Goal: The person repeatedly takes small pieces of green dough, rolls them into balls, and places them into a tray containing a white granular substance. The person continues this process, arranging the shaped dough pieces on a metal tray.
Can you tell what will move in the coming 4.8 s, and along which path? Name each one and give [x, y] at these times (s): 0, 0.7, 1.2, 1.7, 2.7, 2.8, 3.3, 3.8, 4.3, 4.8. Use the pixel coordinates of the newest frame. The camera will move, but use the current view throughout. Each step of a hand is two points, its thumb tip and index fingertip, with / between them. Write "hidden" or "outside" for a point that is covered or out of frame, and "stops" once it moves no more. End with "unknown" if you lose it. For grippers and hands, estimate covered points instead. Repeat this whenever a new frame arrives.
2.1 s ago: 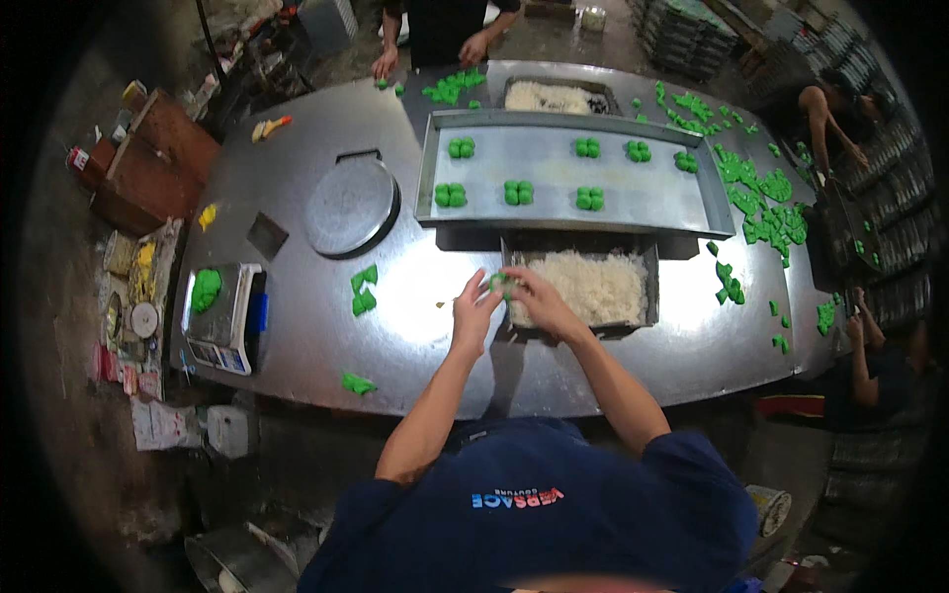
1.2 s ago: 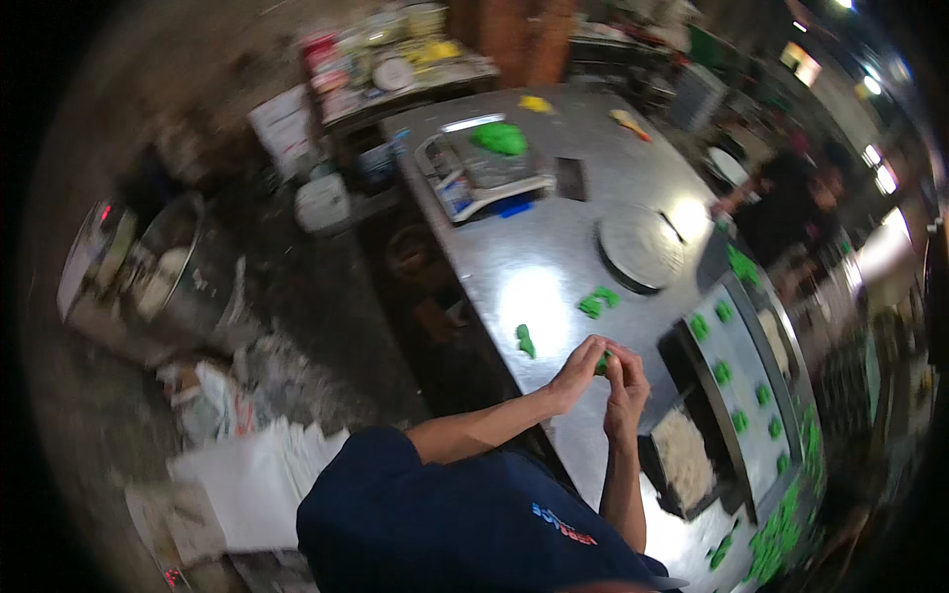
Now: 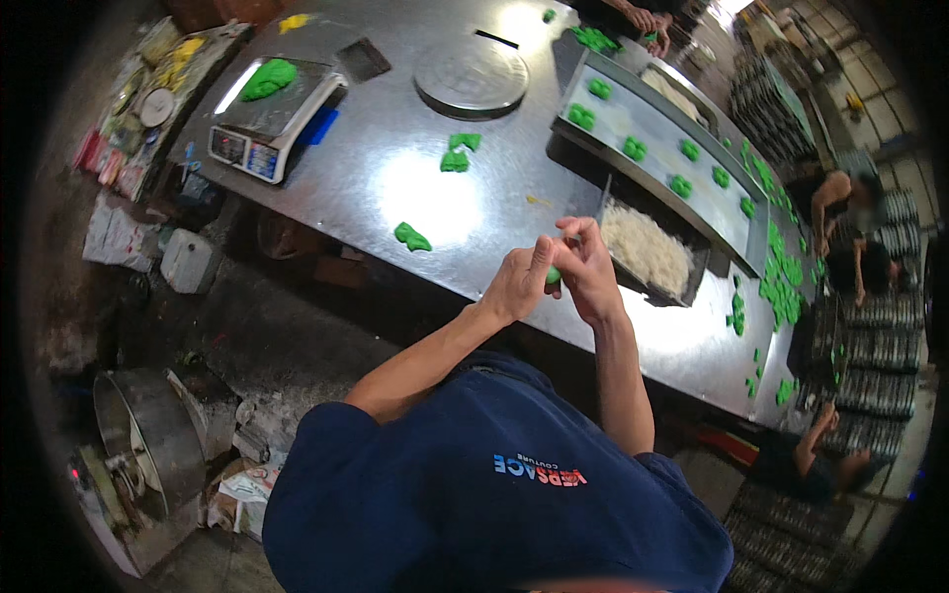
green dough ball: [553, 276] [535, 264] [526, 258] stops
green dough piece: [405, 233] [405, 233] [406, 230] [512, 337] [607, 241] [620, 216] [624, 204] [644, 219] [654, 213] [626, 225]
left hand: [550, 241]/[564, 266] [450, 273]/[447, 269] [399, 256]/[409, 229] [432, 234]/[431, 228] [595, 262]/[590, 230] [574, 257]/[570, 238] [553, 235]/[552, 233] [626, 214]/[625, 214] [641, 202]/[638, 207] [602, 205]/[613, 202]
right hand: [556, 243]/[561, 245] [514, 287]/[529, 250] [412, 239]/[416, 219] [508, 332]/[506, 331] [601, 231]/[598, 232] [609, 216]/[608, 215] [607, 208]/[609, 202] [628, 227]/[630, 218] [641, 221]/[642, 218] [606, 221]/[608, 211]

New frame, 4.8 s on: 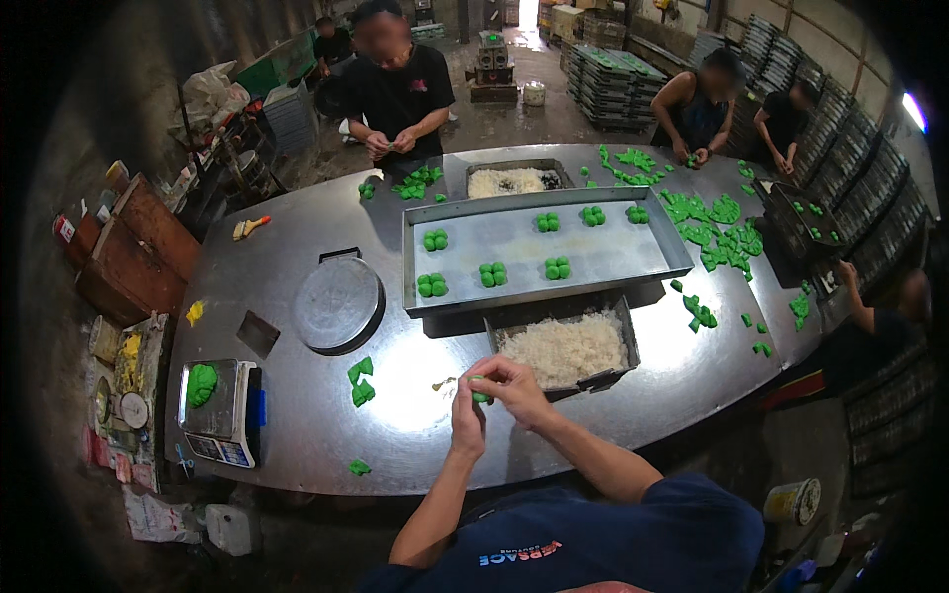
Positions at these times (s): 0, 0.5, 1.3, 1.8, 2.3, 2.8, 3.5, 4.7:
green dough piece: [482, 393] [426, 434] [439, 426] [451, 422] [459, 427] stops
green dough piece: [359, 467] [359, 467] [359, 467] [359, 467] [387, 447] [430, 415] [515, 341] [527, 345]
left hand: [463, 380]/[479, 361] [406, 418]/[434, 391] [406, 408]/[464, 409] [408, 447]/[423, 445] [374, 462]/[368, 455] [418, 411]/[422, 397] [479, 419]/[468, 401] [515, 342]/[524, 340]
right hand: [475, 390]/[472, 379] [436, 428]/[437, 418] [439, 405]/[449, 406] [453, 431]/[447, 413] [459, 442]/[454, 405] [435, 422]/[434, 409] [511, 342]/[510, 338] [531, 346]/[526, 338]

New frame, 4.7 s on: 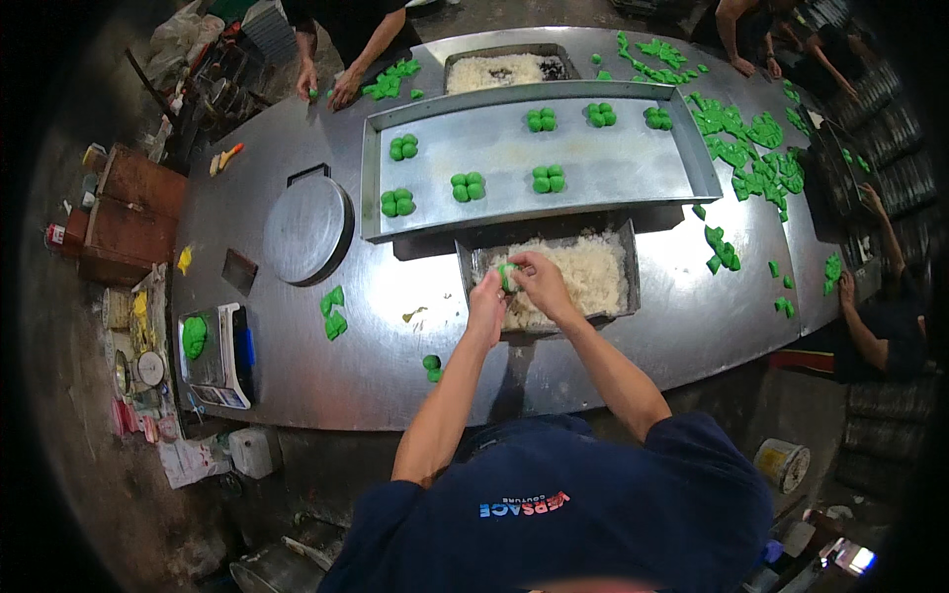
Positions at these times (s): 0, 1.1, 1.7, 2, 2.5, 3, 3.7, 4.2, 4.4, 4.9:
green dough piece: [507, 276] [425, 331] [399, 351] [374, 360] [410, 363] [460, 364] stops
green dough piece: [335, 325] [335, 325] [335, 325] [335, 325] [335, 325] [341, 317] [378, 405] [375, 376] [369, 401] [455, 355]
green dough piece: hidden hidden hidden hidden hidden hidden [388, 400] [347, 359] stops
left hand: [495, 269]/[509, 264] [408, 302]/[431, 282] [399, 347]/[415, 305] [364, 343]/[395, 334] [380, 349]/[436, 353] [355, 322]/[345, 307] [398, 397]/[383, 369] [357, 343]/[363, 318] [351, 358]/[374, 318] [460, 368]/[448, 330]
right hand: [515, 274]/[511, 262] [429, 343]/[423, 324] [413, 330]/[420, 326] [391, 362]/[388, 356] [408, 366]/[408, 349] [459, 374]/[466, 342] [393, 386]/[393, 375] [399, 363]/[394, 337] [399, 377]/[393, 361] [463, 331]/[461, 329]

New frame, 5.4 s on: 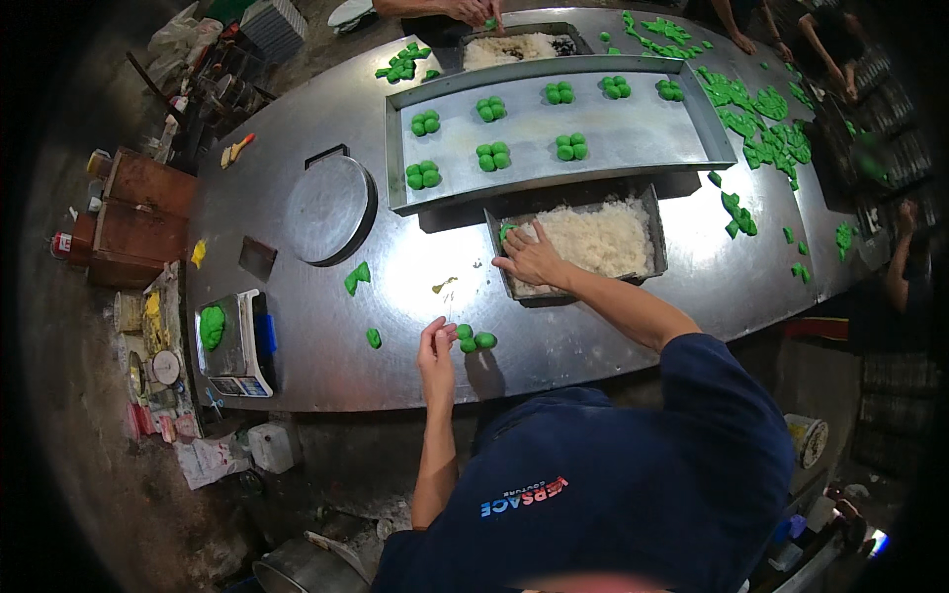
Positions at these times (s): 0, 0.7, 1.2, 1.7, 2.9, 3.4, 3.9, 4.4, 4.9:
green dough piece: [507, 233] [525, 230] [544, 226] [557, 246] [467, 301] [460, 314] [480, 330] hidden hidden
left hand: [441, 333]/[444, 321] [495, 254]/[490, 234] [535, 238]/[532, 221] [547, 244]/[537, 223] [448, 266]/[493, 281] [429, 290]/[489, 286] [478, 335]/[458, 306] [483, 344]/[475, 321] [421, 360]/[417, 350]
right hand: [497, 256]/[505, 243] [524, 216]/[524, 217] [549, 243]/[552, 214] [555, 236]/[545, 239] [483, 287]/[489, 277] [520, 241]/[531, 223] [489, 331]/[484, 307] [488, 343]/[473, 311] [470, 345]/[469, 324]

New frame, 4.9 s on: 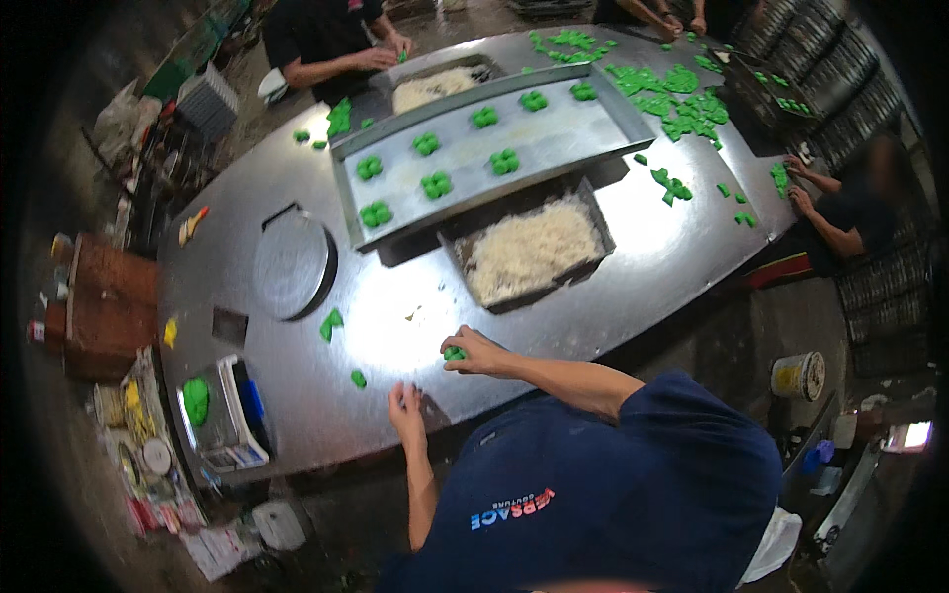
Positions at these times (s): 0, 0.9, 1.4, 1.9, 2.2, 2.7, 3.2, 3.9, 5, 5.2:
green dough ball: [454, 354] [563, 141] stops
green dough piece: [359, 378] [358, 384] [408, 370] [439, 346] [459, 330] [464, 254] [489, 245] [492, 250] [437, 278] [433, 289]
left hand: [408, 389]/[402, 382] [366, 386]/[351, 378] [403, 367]/[379, 350] [427, 369]/[428, 332] [471, 337]/[442, 300] [436, 330]/[438, 321] [461, 245]/[481, 242] [492, 250]/[490, 241] [410, 268]/[441, 243] [428, 287]/[436, 255]
right hand: [452, 363]/[447, 345] [513, 184]/[513, 167] [410, 380]/[402, 360] [417, 364]/[411, 345] [455, 305]/[451, 310] [472, 258]/[466, 256] [495, 238]/[486, 235] [504, 255]/[503, 246] [440, 281]/[445, 275] [438, 281]/[440, 277]

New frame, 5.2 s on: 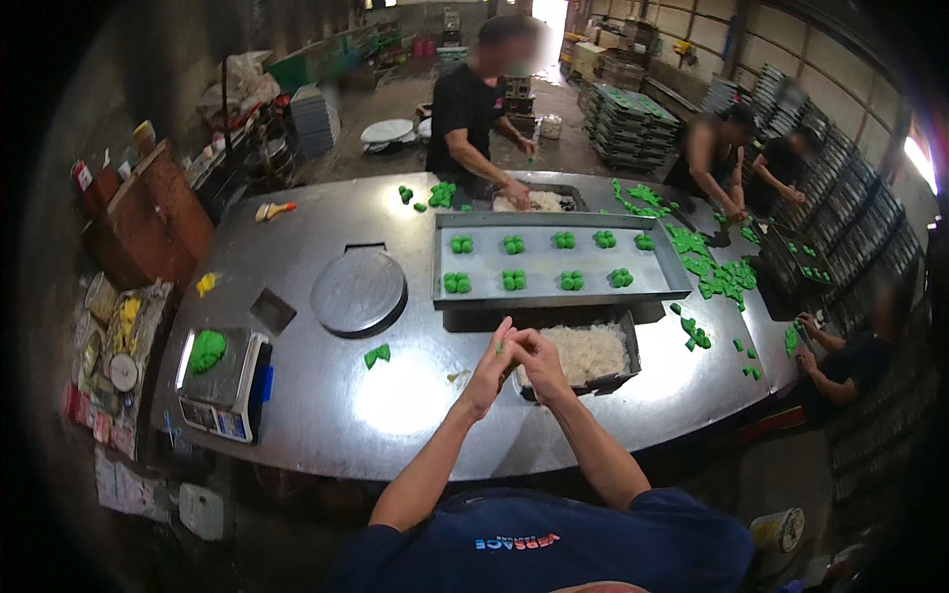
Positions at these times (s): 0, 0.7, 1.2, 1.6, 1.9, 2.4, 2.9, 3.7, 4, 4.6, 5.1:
green dough piece: [501, 348] [479, 383] [494, 422] [494, 422] [494, 422] [494, 422] [494, 422] [494, 422] [494, 422] hidden hidden
green dough piece: [377, 354] [377, 354] [377, 354] [380, 357] [471, 409] [528, 401] [467, 410] [527, 341] [536, 339] [565, 331] [557, 329]
green dough piece: hidden hidden hidden hidden [462, 412] [378, 372] stops
left hand: [504, 341]/[512, 324] [443, 367]/[493, 371] [426, 391]/[421, 381] [382, 358]/[377, 356] [461, 413]/[467, 404] [402, 389]/[393, 381] [430, 382]/[460, 361] [466, 400]/[466, 392] [471, 393]/[474, 389] [530, 336]/[533, 334] [549, 343]/[542, 335]
right hand: [507, 344]/[508, 343] [472, 366]/[479, 364] [509, 426]/[510, 413] [539, 441]/[535, 436] [498, 428]/[494, 413] [523, 403]/[520, 393] [467, 409]/[469, 395] [524, 360]/[520, 355] [513, 358]/[509, 353] [556, 346]/[555, 339] [554, 341]/[547, 330]

